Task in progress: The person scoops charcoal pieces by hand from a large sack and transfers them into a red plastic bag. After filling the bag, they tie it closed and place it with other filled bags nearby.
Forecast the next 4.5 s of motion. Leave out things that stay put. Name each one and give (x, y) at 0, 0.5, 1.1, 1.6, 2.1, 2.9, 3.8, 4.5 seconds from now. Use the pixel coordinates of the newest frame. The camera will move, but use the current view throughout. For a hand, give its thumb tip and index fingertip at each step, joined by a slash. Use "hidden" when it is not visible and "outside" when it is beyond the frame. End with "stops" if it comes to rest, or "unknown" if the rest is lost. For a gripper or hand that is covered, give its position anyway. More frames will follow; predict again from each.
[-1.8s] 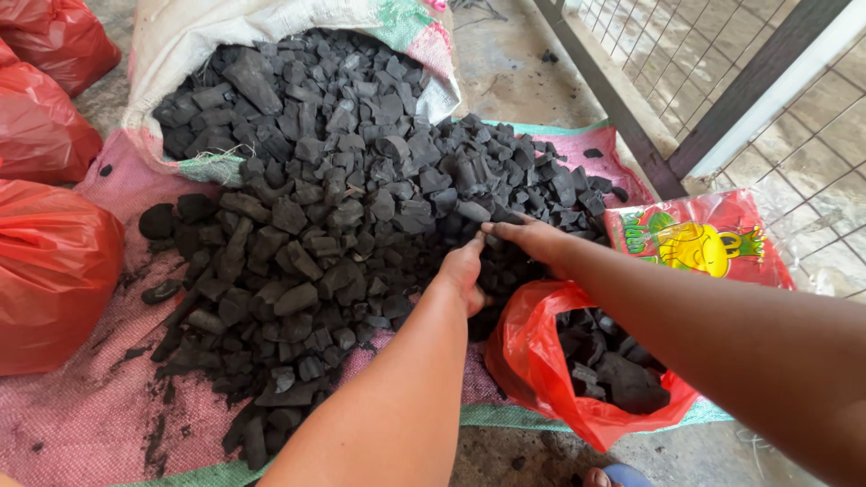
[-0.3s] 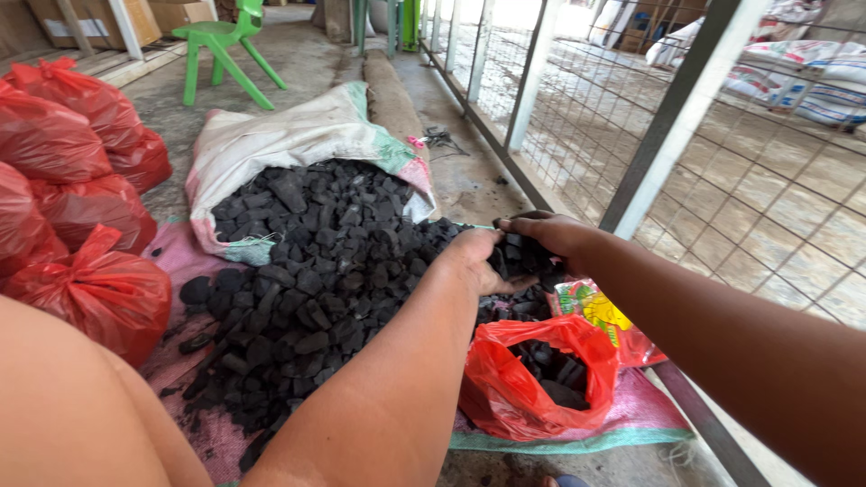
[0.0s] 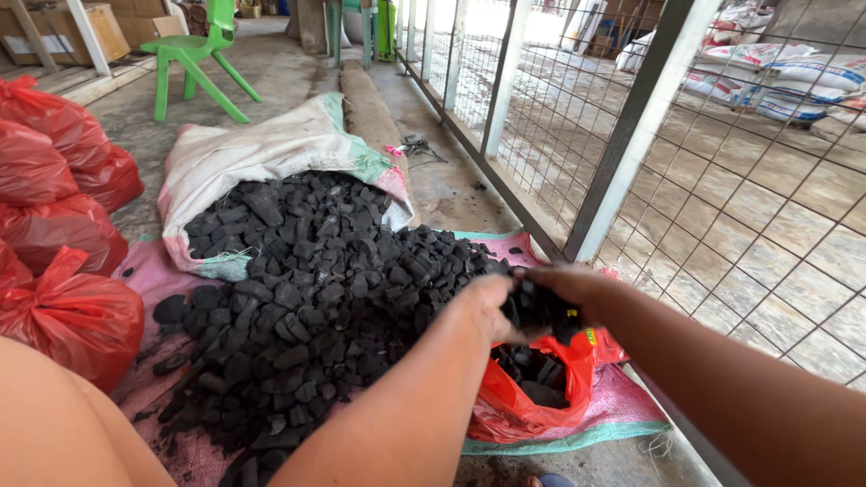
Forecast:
handful of charcoal pieces: (539, 306) (517, 361) hidden hidden hidden hidden hidden hidden
handful of charcoal pieces: hidden hidden hidden hidden hidden (450, 320) (435, 288) (504, 267)
left hand: (520, 281)/(538, 283) (503, 329)/(493, 344) (486, 309)/(483, 321) (410, 306)/(411, 316) (426, 348)/(399, 355) (446, 332)/(423, 332) (429, 272)/(427, 274) (500, 255)/(497, 252)
right hand: (517, 270)/(521, 292) (525, 346)/(518, 337) (548, 355)/(528, 315) (510, 290)/(509, 284) (500, 330)/(510, 330) (462, 336)/(474, 306) (429, 298)/(430, 264) (492, 285)/(497, 246)

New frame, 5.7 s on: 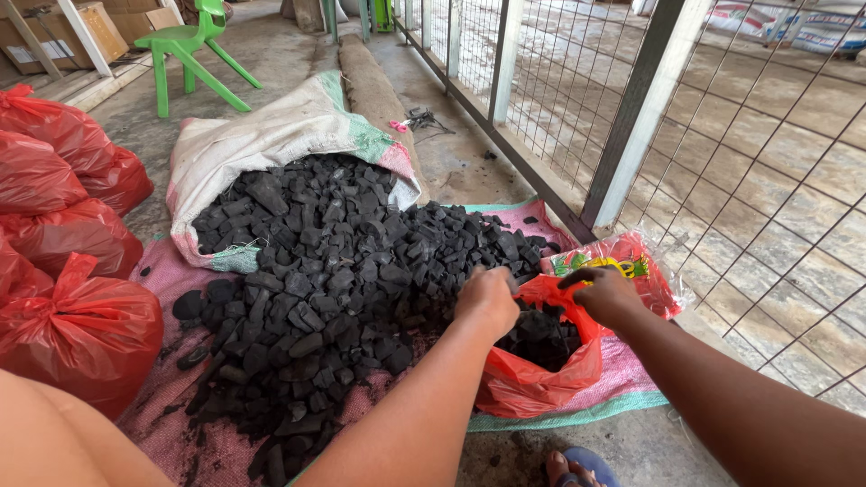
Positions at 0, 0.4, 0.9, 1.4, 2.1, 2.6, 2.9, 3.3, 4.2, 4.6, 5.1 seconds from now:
red plastic bag: (539, 352) (539, 350) (553, 339) (537, 338) stops
large charcoal chunk: hidden hidden hidden hidden hidden hidden hidden (511, 246) (464, 211) (444, 243) (417, 252)
left hand: (505, 305)/(513, 291) (542, 329)/(540, 306) (498, 292)/(504, 283) (435, 281)/(434, 282) (423, 317)/(407, 315) (438, 302)/(416, 302) (442, 301)/(415, 302) (443, 297)/(420, 294) (443, 246)/(430, 256) (433, 230)/(431, 232) (399, 226)/(392, 243)
right hand: (581, 301)/(564, 289) (594, 318)/(569, 289) (605, 290)/(585, 265) (533, 251)/(527, 236) (512, 264)/(526, 251) (504, 263)/(523, 237) (496, 269)/(505, 248) (498, 240)/(507, 250) (480, 206)/(474, 210) (447, 222)/(439, 221) (407, 252)/(410, 246)

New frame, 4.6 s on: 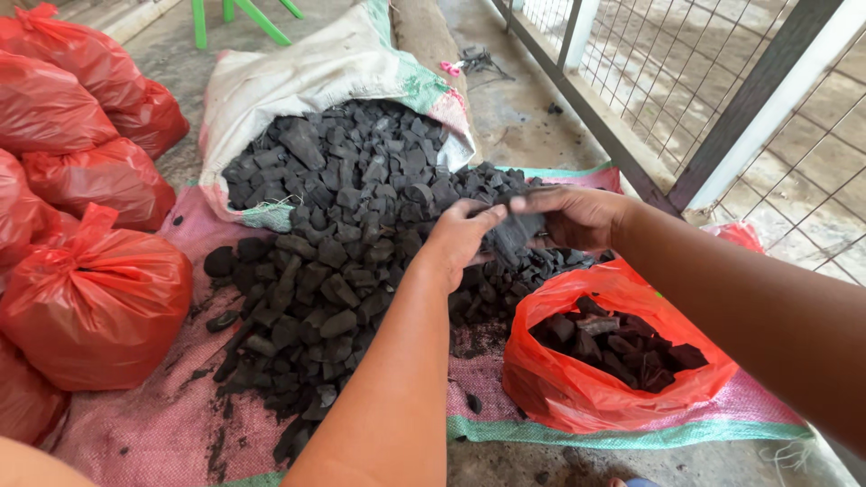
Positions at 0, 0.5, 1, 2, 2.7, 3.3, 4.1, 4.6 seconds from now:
large charcoal chunk: (511, 227) (474, 234) (471, 230) (471, 182) (471, 182) (471, 182) hidden hidden
handful of charcoal pieces: hidden hidden hidden hidden (510, 280) (497, 281) (535, 225) (626, 284)
left hand: (497, 206)/(491, 207) (452, 197)/(442, 215) (453, 215)/(431, 236) (467, 296)/(450, 285) (478, 291)/(435, 267) (481, 265)/(455, 252) (512, 195)/(510, 186) (599, 247)/(595, 230)
right hand: (517, 200)/(504, 196) (463, 235)/(464, 223) (465, 264)/(474, 234) (553, 245)/(562, 240) (548, 295)/(553, 238) (518, 271)/(514, 249) (560, 207)/(538, 191) (667, 280)/(636, 238)

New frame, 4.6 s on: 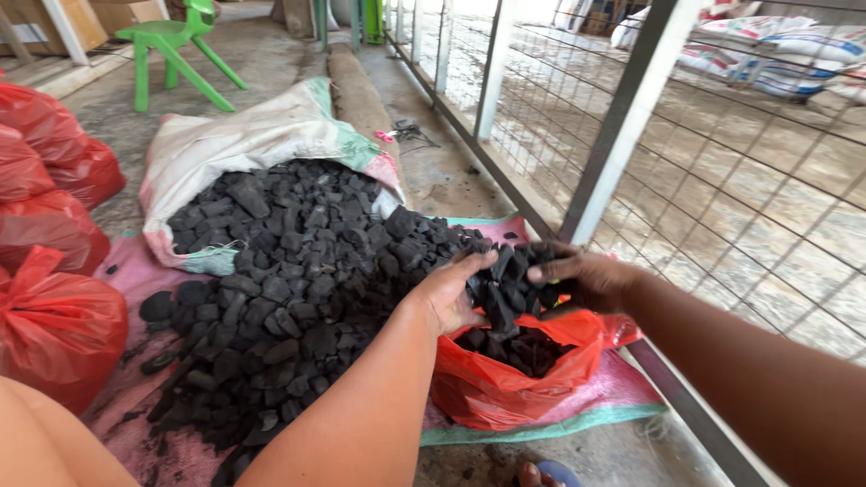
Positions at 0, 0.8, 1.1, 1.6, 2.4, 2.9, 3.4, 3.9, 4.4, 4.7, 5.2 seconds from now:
red plastic bag: (517, 368) (517, 368) (517, 368) (524, 365) (512, 354) (511, 290) (506, 315) (518, 319) stops
handful of charcoal pieces: (511, 284) (520, 331) (522, 339) hidden hidden hidden hidden hidden hidden hidden hidden
small charcoal lump: hidden (501, 473) (501, 473) (501, 473) (501, 473) (501, 473) (501, 473) (501, 473) (500, 478) (494, 456) hidden
left hand: (490, 257)/(490, 248) (501, 343)/(512, 300) (495, 339)/(505, 298) (502, 318)/(525, 284) (454, 307)/(458, 313) (437, 190)/(439, 184) (449, 262)/(451, 272) (504, 380)/(499, 388) (487, 456)/(482, 463) (486, 463)/(486, 466) (387, 296)/(390, 304)
right hand: (531, 274)/(518, 252) (538, 360)/(515, 313) (543, 343)/(525, 306) (560, 312)/(555, 292) (556, 263)/(554, 267) (583, 189)/(579, 198) (559, 251)/(561, 243) (520, 345)/(505, 354) (504, 474)/(513, 435) (500, 481)/(495, 447) (442, 293)/(439, 269)

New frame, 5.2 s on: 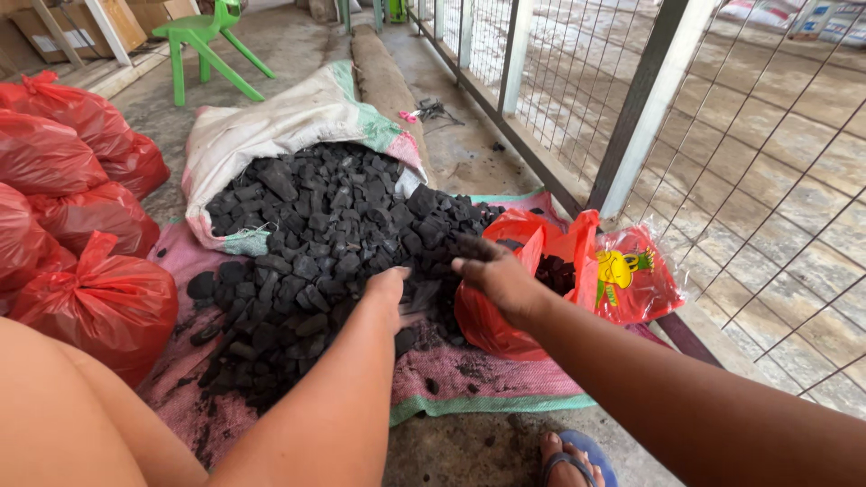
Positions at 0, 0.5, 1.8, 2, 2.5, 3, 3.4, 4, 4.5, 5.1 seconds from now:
red plastic bag: (528, 284) (528, 284) (529, 276) (515, 302) (509, 315) (509, 313) (511, 314) (516, 319) (515, 323) (510, 329)
left hand: (406, 270)/(410, 278) (551, 253)/(505, 220) (496, 192)/(492, 201) (502, 226)/(485, 213) (528, 262)/(524, 267) (505, 241)/(514, 249) (503, 244)/(513, 254) (517, 267)/(514, 256) (516, 261)/(503, 254) (478, 332)/(476, 344)
right hand: (458, 264)/(455, 241) (571, 236)/(619, 217) (602, 178)/(592, 168) (591, 242)/(579, 236) (510, 250)/(499, 233) (531, 246)/(524, 240) (520, 255)/(525, 250) (527, 264)/(512, 260) (530, 256)/(523, 258) (531, 269)/(539, 275)

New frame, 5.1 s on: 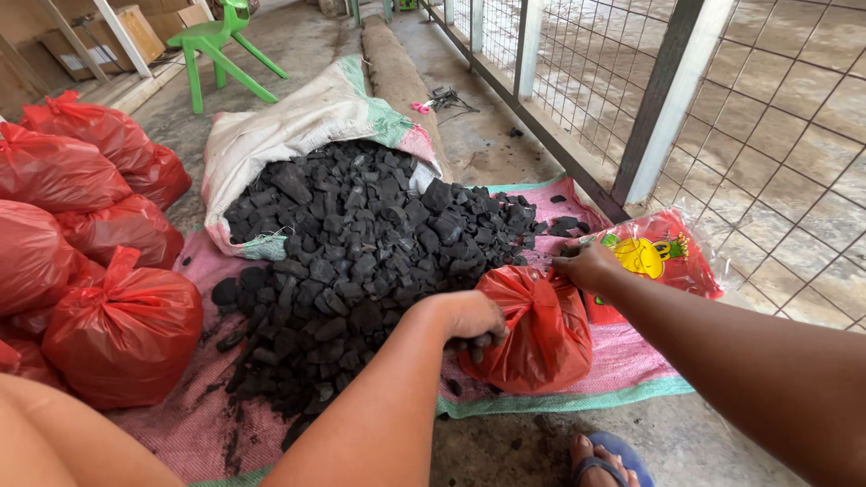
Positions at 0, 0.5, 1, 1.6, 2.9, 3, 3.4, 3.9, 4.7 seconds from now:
left hand: (498, 333)/(496, 345) (513, 291)/(517, 301) (535, 284)/(522, 276) (525, 276)/(512, 265) (517, 284)/(515, 275) (522, 286)/(515, 274) (520, 285)/(511, 288) (509, 291)/(508, 292) (524, 274)/(520, 284)
right hand: (553, 263)/(562, 268) (561, 248)/(556, 247) (539, 248)/(541, 251) (538, 282)/(528, 275) (532, 288)/(531, 280) (534, 288)/(533, 277) (534, 283)/(542, 256) (529, 287)/(532, 281) (527, 291)/(534, 285)

